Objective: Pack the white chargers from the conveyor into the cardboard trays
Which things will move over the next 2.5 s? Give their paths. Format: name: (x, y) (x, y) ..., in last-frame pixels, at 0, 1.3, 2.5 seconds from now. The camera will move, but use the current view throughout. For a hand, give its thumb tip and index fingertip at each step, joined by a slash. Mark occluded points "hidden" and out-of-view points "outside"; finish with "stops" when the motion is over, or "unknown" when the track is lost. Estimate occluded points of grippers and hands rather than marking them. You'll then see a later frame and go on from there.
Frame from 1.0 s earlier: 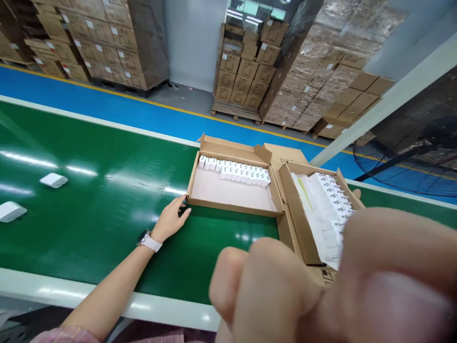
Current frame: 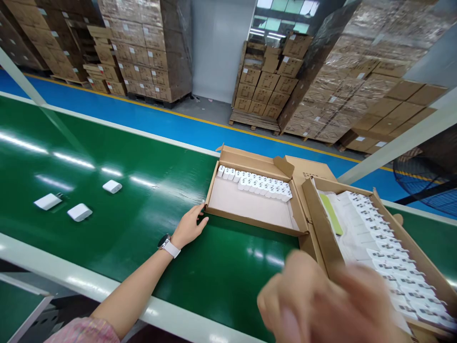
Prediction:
white charger: (112, 187) (112, 187) (205, 259)
white charger: (79, 212) (79, 212) (187, 240)
left hand: (206, 217)/(208, 204) (190, 231)/(194, 220) (197, 252)/(204, 236)
right hand: (305, 282)/(289, 237) (239, 250)/(245, 244) (208, 262)/(212, 251)

